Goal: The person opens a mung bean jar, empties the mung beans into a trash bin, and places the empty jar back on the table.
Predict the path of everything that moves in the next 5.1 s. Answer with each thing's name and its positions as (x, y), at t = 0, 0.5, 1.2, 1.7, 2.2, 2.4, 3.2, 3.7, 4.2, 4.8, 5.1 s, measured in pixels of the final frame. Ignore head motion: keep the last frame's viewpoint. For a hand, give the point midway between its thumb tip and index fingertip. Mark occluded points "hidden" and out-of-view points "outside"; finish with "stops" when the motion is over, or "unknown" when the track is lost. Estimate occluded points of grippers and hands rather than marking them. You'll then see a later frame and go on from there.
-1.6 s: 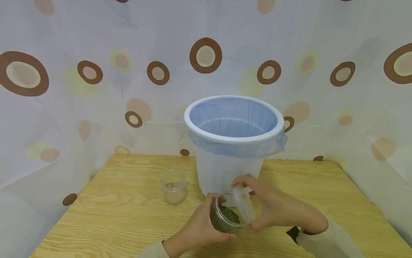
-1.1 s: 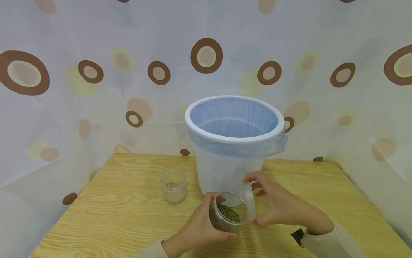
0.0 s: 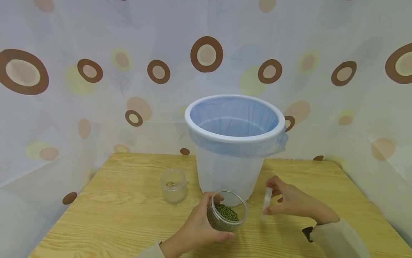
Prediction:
translucent round jar lid: (267, 203) (271, 204) (272, 199) (270, 196) (270, 194) (270, 194) (270, 192) (269, 192) (269, 193) stops
right hand: (267, 194) (271, 195) (271, 192) (269, 191) (272, 190) (273, 190) (273, 191) (272, 192) (271, 193) (272, 189) (277, 184)

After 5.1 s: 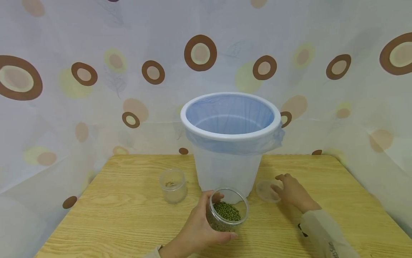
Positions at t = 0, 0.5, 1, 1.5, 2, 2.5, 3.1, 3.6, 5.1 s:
clear plastic mung bean jar: (227, 211) (227, 212) (226, 211) (226, 212) (223, 209) (217, 198) (211, 173) (206, 127) (213, 93)
left hand: (232, 208) (232, 208) (231, 208) (231, 208) (228, 206) (224, 197) (217, 168) (212, 121) (218, 96)
right hand: (275, 180) (278, 162) (294, 125) (284, 108) (275, 105) stops

